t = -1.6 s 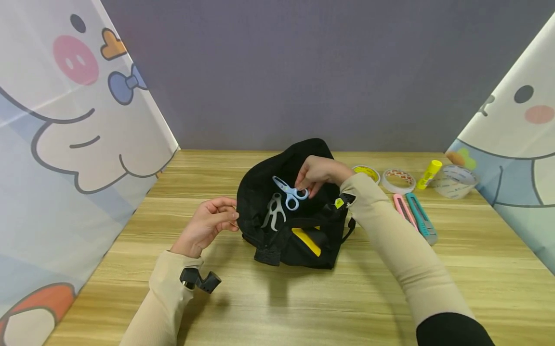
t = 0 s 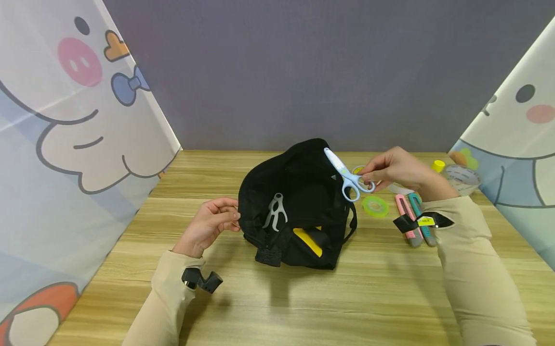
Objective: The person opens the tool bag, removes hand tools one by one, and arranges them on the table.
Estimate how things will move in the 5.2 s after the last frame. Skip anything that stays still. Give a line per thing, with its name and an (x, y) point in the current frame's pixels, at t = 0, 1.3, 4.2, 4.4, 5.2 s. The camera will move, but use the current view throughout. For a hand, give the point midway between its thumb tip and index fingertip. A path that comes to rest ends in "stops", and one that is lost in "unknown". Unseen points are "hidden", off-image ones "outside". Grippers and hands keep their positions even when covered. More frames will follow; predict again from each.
light blue scissors: (348, 176) (406, 196) (442, 223) stops
right hand: (366, 179) (426, 205) (455, 201) (440, 193) (368, 165)

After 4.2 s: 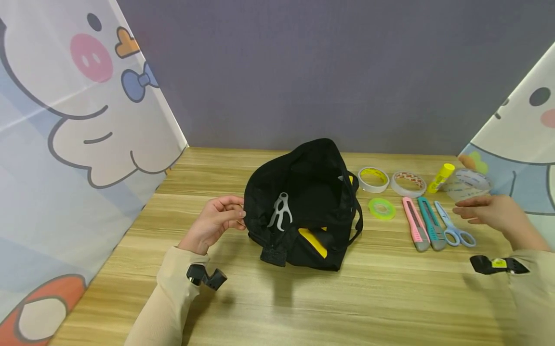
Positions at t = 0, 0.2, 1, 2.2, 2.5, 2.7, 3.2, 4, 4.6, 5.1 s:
white-handled scissors: (282, 207) (282, 207) (282, 207) (282, 207) (282, 207) (282, 207) (282, 206) (293, 204) (296, 196) (298, 191)
right hand: (464, 205) (449, 196) (376, 167) (289, 175) (286, 191) (285, 202) (285, 208) (296, 201) (299, 192) (300, 186)

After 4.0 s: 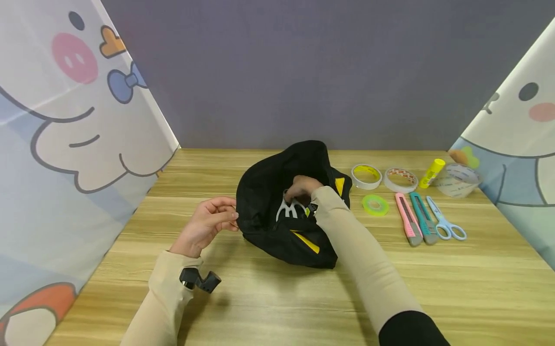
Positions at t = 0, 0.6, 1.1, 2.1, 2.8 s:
white-handled scissors: (288, 204) (291, 196) (292, 192) (311, 187) hidden
right hand: (291, 200) (293, 191) (295, 185) (312, 180) unknown

